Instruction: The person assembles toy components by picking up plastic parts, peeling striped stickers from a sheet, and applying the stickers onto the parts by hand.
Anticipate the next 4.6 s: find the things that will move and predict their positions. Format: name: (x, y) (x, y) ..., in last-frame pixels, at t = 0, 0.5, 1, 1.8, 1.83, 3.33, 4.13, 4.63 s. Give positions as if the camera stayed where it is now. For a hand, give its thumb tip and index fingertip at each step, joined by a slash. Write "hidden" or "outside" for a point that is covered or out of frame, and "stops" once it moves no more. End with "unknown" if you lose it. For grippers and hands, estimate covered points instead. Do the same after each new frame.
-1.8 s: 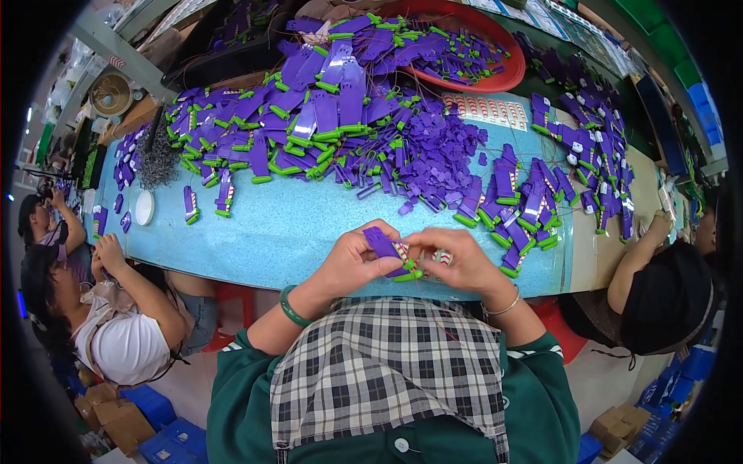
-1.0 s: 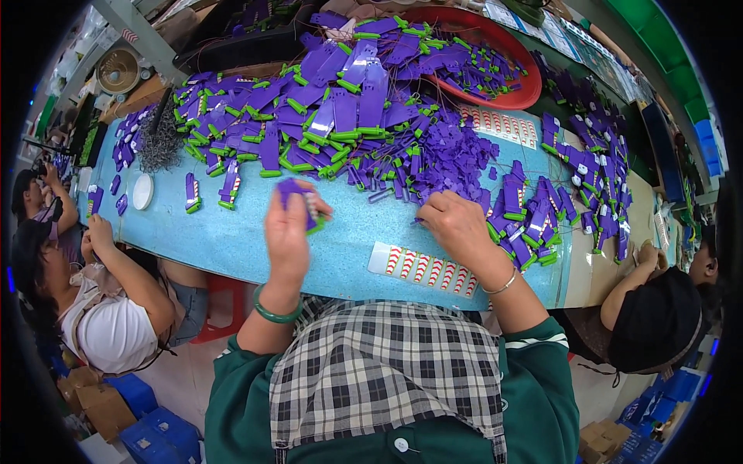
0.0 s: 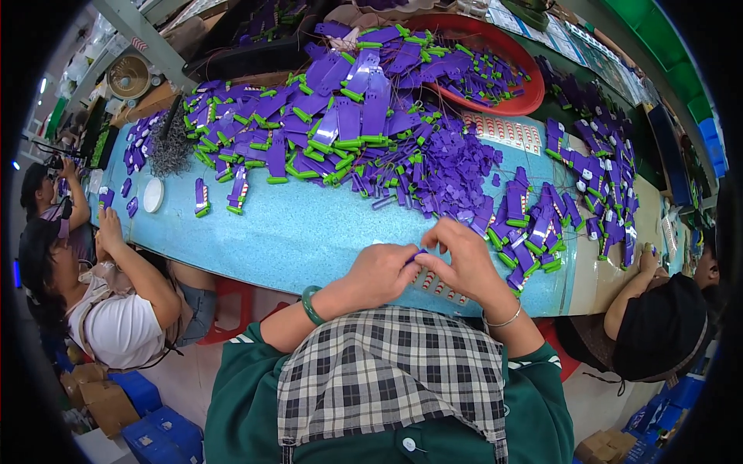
purple toy wing with green tip: (414, 256) (418, 262) (414, 261) (420, 266) (421, 264) (411, 240) (422, 259) (470, 256)
small purple plastic clip: hidden hidden hidden hidden hidden (449, 233) (429, 253) hidden
left hand: (418, 266)/(413, 260) (425, 265)/(427, 265) (425, 262)/(422, 268) (426, 267)/(436, 263) (426, 268)/(436, 265) (418, 236)/(424, 234) (428, 266)/(421, 265) (439, 231)/(429, 219)
right hand: (419, 255)/(432, 246) (424, 255)/(435, 250) (418, 252)/(431, 247) (432, 263)/(438, 252) (433, 269)/(439, 259) (454, 232)/(447, 218) (430, 255)/(438, 254) (488, 230)/(490, 230)

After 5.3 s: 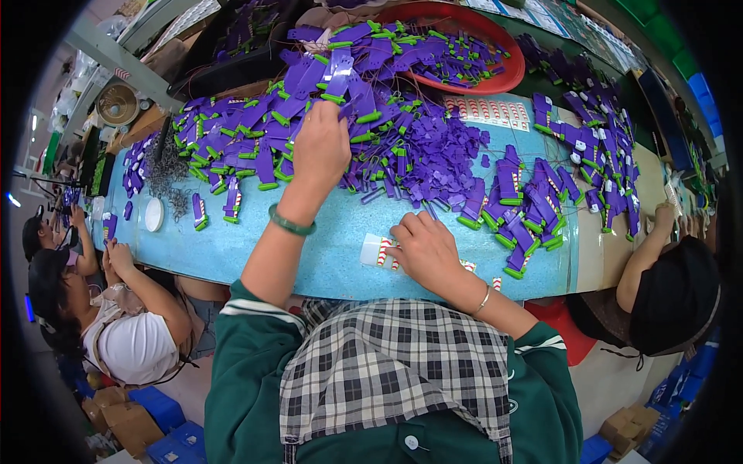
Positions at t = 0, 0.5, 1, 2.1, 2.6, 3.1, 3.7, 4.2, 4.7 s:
purple toy wing with green tip: hidden (358, 242) (356, 232) (379, 224) (385, 231) (389, 237) (405, 258) (392, 249) (407, 267)
sheet of striped stickers: (401, 256) (425, 257) (415, 269) stops
red and white striped sticker: hidden hidden (397, 252) (399, 228) (403, 238) (408, 243) (393, 263) (404, 244) (421, 267)
left hand: (339, 123)/(336, 115) (340, 225)/(378, 224) (370, 241)/(371, 233) (383, 242)/(393, 215) (400, 250)/(405, 234) (403, 255)/(410, 241) (408, 249)/(413, 278) (384, 255)/(386, 253) (388, 271)/(396, 268)
right hand: (395, 252)/(402, 240) (395, 258)/(394, 253) (407, 245)/(408, 238) (396, 242)/(404, 240) (402, 244)/(412, 246) (408, 246)/(419, 252) (400, 246)/(392, 248) (404, 230)/(399, 233) (399, 244)/(397, 262)

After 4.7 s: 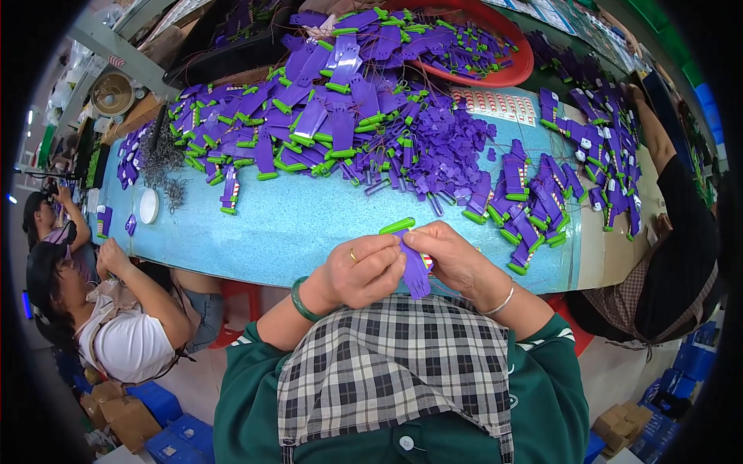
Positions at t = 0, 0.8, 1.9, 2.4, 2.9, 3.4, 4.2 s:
purple toy wing with green tip: (412, 261) (438, 216) (391, 237) (336, 221) (359, 211) (417, 236) (493, 224)
red and white striped sticker: (427, 261) (451, 215) (398, 231) (385, 223) (370, 216) (428, 220) (504, 226)
small purple plastic clip: hidden hidden hidden hidden (453, 201) (427, 227) hidden
left hand: (393, 264)/(402, 261) (380, 194)/(376, 185) (395, 246)/(400, 233) (340, 220)/(334, 216) (361, 202)/(373, 197) (426, 250)/(419, 241) (377, 195)/(364, 178)
right hand: (405, 237)/(402, 255) (445, 227)/(440, 209) (415, 264)/(406, 230) (452, 211)/(454, 209) (453, 208)/(452, 199) (429, 235)/(433, 234) (503, 195)/(507, 195)

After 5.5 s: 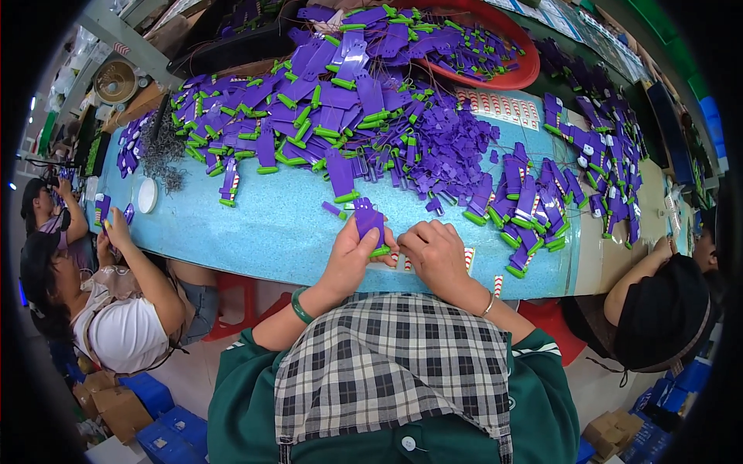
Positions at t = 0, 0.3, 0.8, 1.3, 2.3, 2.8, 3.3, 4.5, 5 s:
purple toy wing with green tip: (370, 226) (369, 224) (378, 227) (383, 213) (396, 225) (400, 229) (405, 229) (398, 244) (416, 265)
red and white striped sticker: (394, 258) (394, 258) (408, 236) (411, 222) (412, 231) (418, 232) (420, 235) (412, 241) (432, 266)
left hand: (375, 227)/(383, 220) (375, 228)/(382, 219) (394, 240)/(394, 238) (387, 223)/(396, 207) (408, 244)/(414, 220) (413, 252)/(422, 228) (414, 248)/(422, 232) (392, 251)/(395, 250) (398, 269)/(406, 268)
right hand: (410, 248)/(407, 246) (409, 250)/(408, 249) (417, 234)/(418, 228) (407, 234)/(413, 234) (410, 237)/(423, 242) (413, 243)/(422, 228) (420, 240)/(433, 241) (416, 229)/(410, 232) (412, 240)/(412, 261)

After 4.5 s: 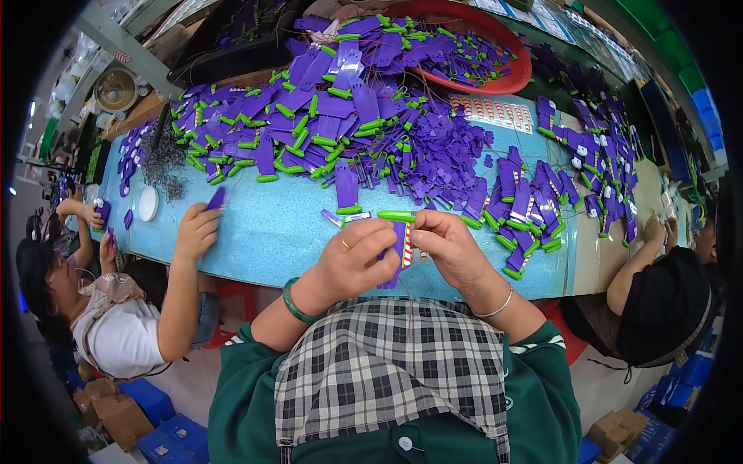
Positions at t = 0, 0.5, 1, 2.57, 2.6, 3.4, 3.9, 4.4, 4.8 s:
purple toy wing with green tip: (395, 248) (412, 268) (428, 245) (420, 244) (421, 245) (407, 266) (390, 245) (274, 190) (302, 198)
red and white striped sticker: (407, 245) (427, 269) hidden (410, 236) (410, 237) (407, 240) (405, 242) (288, 191) (317, 200)
small purple peg with green tip: (356, 217) (356, 217) (356, 217) (391, 235) (391, 236) (409, 257) (410, 258) (299, 208) (324, 212)
left hand: (389, 256)/(392, 255) (395, 273)/(402, 271) (408, 254)/(405, 244) (386, 239)/(389, 224) (387, 243)/(390, 229) (395, 252)/(399, 242) (408, 248)/(407, 242) (287, 187)/(293, 180) (306, 191)/(316, 183)
right hand: (411, 233)/(406, 236) (408, 244)/(408, 265) (431, 252)/(431, 240) (433, 252)/(425, 230) (435, 256)/(423, 234) (419, 266)/(412, 250) (427, 261)/(415, 231) (448, 208)/(448, 203) (442, 206)/(438, 200)

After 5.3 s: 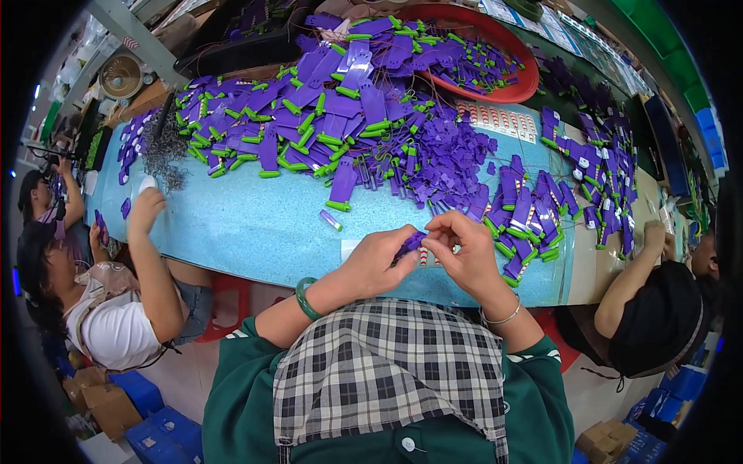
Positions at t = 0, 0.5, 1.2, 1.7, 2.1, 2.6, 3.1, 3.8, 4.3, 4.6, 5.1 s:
purple toy wing with green tip: (344, 183) (344, 183) (341, 191) (375, 231) (371, 225) (385, 220) (386, 224) (396, 247) (385, 242) (395, 248) (405, 268)
red and white striped sticker: (396, 250) (396, 250) (396, 250) (397, 260) (399, 227) (402, 222) (402, 228) (393, 254) (402, 248) (408, 245) (419, 258)
left hand: (417, 257)/(411, 249) (419, 254)/(414, 267) (342, 204)/(334, 181) (387, 244)/(390, 237) (392, 240)/(392, 239) (388, 233)/(398, 210) (396, 246)/(405, 218) (395, 231)/(410, 257) (394, 246)/(392, 239) (383, 260)/(389, 259) (388, 277)/(394, 273)
right hand: (425, 243)/(428, 230) (415, 245)/(424, 243) (419, 255)/(421, 239) (403, 251)/(405, 246) (404, 244)/(407, 229) (401, 238)/(407, 237) (399, 244)/(408, 239) (388, 259)/(397, 220) (427, 224)/(409, 212) (406, 230)/(405, 234) (403, 255)/(411, 278)

